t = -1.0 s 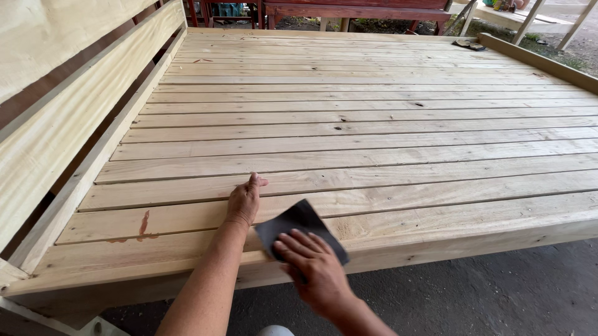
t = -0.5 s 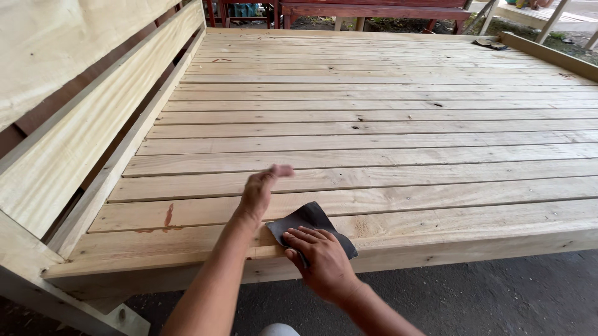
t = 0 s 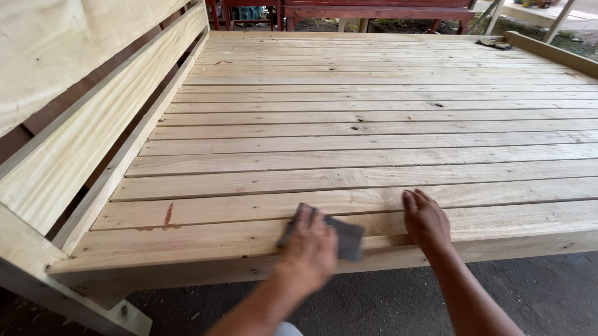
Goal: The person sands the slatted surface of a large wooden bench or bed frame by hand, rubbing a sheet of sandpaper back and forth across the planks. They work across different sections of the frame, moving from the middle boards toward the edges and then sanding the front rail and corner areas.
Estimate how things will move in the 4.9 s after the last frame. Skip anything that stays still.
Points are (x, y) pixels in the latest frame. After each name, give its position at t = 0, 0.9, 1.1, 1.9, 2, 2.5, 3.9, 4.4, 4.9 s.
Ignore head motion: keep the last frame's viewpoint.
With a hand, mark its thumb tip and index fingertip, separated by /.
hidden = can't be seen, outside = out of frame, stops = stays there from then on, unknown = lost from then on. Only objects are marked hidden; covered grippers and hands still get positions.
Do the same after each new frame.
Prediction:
dark gray sandpaper sheet: (320, 233) (227, 233) (245, 235) (261, 235) (208, 238) (340, 219) (321, 228) (324, 227) (338, 221)
left hand: (329, 244)/(333, 223) (252, 251)/(256, 219) (269, 252)/(268, 218) (283, 249)/(280, 229) (234, 246)/(234, 236) (362, 237)/(356, 221) (352, 238)/(344, 226) (354, 238)/(349, 226) (362, 233)/(357, 219)
right hand: (405, 194)/(404, 195) (340, 177)/(333, 184) (324, 177)/(314, 186) (319, 174)/(303, 189) (321, 174)/(304, 190) (380, 179)/(374, 190) (420, 186)/(407, 197) stops

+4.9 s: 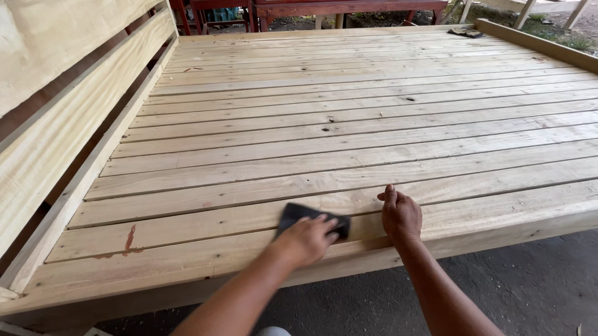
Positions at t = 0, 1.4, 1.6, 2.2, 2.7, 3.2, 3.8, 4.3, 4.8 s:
dark gray sandpaper sheet: (312, 225) (283, 233) (338, 222) (311, 217) (321, 219) (303, 226) (313, 225) (284, 233) (254, 237)
left hand: (335, 236)/(332, 221) (302, 249)/(306, 233) (357, 240)/(355, 224) (338, 227)/(332, 213) (348, 227)/(343, 213) (327, 236)/(327, 224) (339, 234)/(336, 221) (312, 245)/(313, 230) (268, 250)/(267, 232)
right hand: (390, 185)/(380, 198) (404, 182)/(385, 192) (404, 182)/(386, 193) (399, 183)/(384, 196) stops

